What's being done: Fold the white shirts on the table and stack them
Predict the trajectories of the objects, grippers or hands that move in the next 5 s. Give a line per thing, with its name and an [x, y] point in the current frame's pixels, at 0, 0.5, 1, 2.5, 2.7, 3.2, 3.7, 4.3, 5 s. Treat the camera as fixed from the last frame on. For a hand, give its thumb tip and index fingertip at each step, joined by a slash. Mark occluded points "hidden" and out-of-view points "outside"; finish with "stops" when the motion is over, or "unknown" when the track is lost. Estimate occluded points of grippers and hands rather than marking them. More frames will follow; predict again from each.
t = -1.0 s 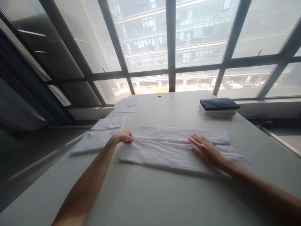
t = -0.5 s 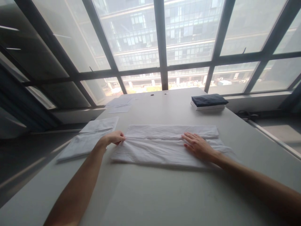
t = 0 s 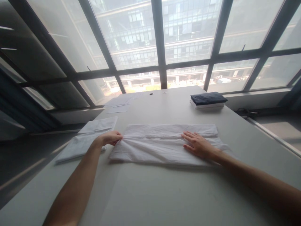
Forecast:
left hand: [124, 141]/[120, 141] [145, 134]/[147, 129] [135, 156]/[137, 143] [172, 132]/[175, 131] [175, 132]/[176, 135] [175, 133]/[177, 130] [152, 130]/[151, 125] [137, 131]/[137, 127] [137, 131]/[137, 127]
right hand: [184, 145]/[180, 135] [184, 146]/[180, 136] [184, 146]/[181, 136] [182, 139]/[178, 137] [181, 140]/[177, 137] [184, 136]/[179, 132] [187, 132]/[186, 127] [193, 127]/[189, 122] [202, 119]/[203, 115]

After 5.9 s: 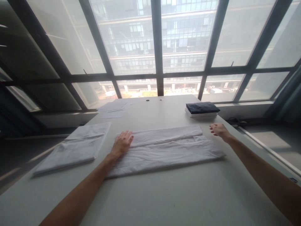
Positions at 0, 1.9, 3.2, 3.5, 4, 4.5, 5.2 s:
white shirt: [163, 149] [147, 151] [144, 152] [145, 152] [145, 151] [146, 151] [148, 150]
right hand: [209, 125]/[208, 129] [170, 136]/[172, 132] [173, 151]/[175, 138] [172, 152]/[177, 140] [173, 152]/[178, 141] [173, 151]/[177, 142] [181, 140]/[179, 134]

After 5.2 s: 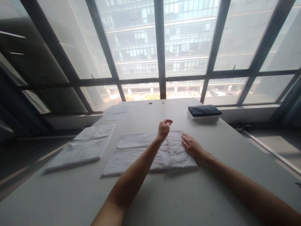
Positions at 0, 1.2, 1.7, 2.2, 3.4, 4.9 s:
white shirt: [150, 151] [152, 151] [153, 152] [152, 150] [149, 152] [158, 149]
left hand: [169, 124]/[174, 123] [202, 191]/[206, 172] [187, 156]/[192, 151] [170, 141]/[171, 136] [167, 140]/[167, 133] [131, 145]/[126, 148]
right hand: [183, 142]/[181, 136] [197, 127]/[185, 128] [195, 129]/[189, 130] [171, 150]/[170, 140] [170, 154]/[168, 143] [180, 152]/[175, 142]

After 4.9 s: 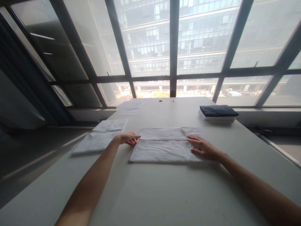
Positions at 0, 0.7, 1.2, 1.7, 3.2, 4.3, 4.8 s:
white shirt: [169, 145] [170, 144] [180, 143] [185, 144] stops
left hand: [143, 139]/[138, 141] [146, 136]/[146, 133] [162, 126]/[162, 119] [182, 136]/[178, 139] [180, 136]/[179, 132] [184, 136]/[183, 130] [185, 139]/[183, 132]
right hand: [191, 150]/[186, 140] [191, 150]/[186, 141] [191, 151]/[185, 141] [190, 150]/[185, 140] [177, 168]/[173, 162] [185, 148]/[188, 155] [205, 134]/[208, 137]

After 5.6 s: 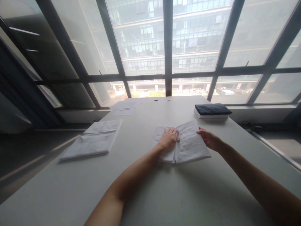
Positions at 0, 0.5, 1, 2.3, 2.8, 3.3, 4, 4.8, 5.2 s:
white shirt: [181, 143] [175, 142] [161, 144] [166, 145] [174, 151] [173, 150] [176, 150] [176, 154] [174, 154]
left hand: [177, 136]/[176, 130] [173, 147]/[176, 139] [159, 129]/[163, 132] [162, 141]/[166, 133] [173, 143]/[175, 137] [172, 142]/[174, 136] [157, 137]/[158, 137] [154, 154]/[159, 143] [154, 148]/[159, 145]
right hand: [195, 134]/[193, 130] [186, 127]/[188, 125] [161, 128]/[160, 128] [157, 159]/[157, 144] [182, 148]/[181, 154] [171, 150]/[173, 138] [192, 137]/[189, 132] [173, 152]/[168, 151] [171, 154]/[165, 150]

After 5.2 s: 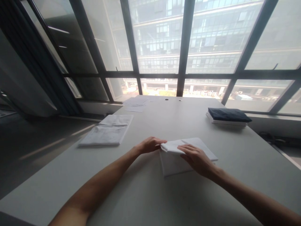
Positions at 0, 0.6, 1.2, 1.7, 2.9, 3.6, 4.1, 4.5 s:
white shirt: [185, 156] [182, 155] [182, 154] [181, 154] [185, 153] [178, 152] [179, 156] [177, 154]
left hand: [163, 146]/[169, 144] [160, 145]/[163, 146] [163, 144]/[170, 143] [163, 146]/[167, 139] [187, 172]/[181, 146] [202, 174]/[210, 165] [206, 180]/[207, 161] [197, 164]/[202, 157]
right hand: [181, 155]/[175, 150] [197, 164]/[191, 149] [198, 167]/[192, 150] [198, 169]/[191, 151] [188, 139]/[186, 138] [195, 143]/[193, 145] [196, 142]/[195, 147] [203, 148]/[208, 156]

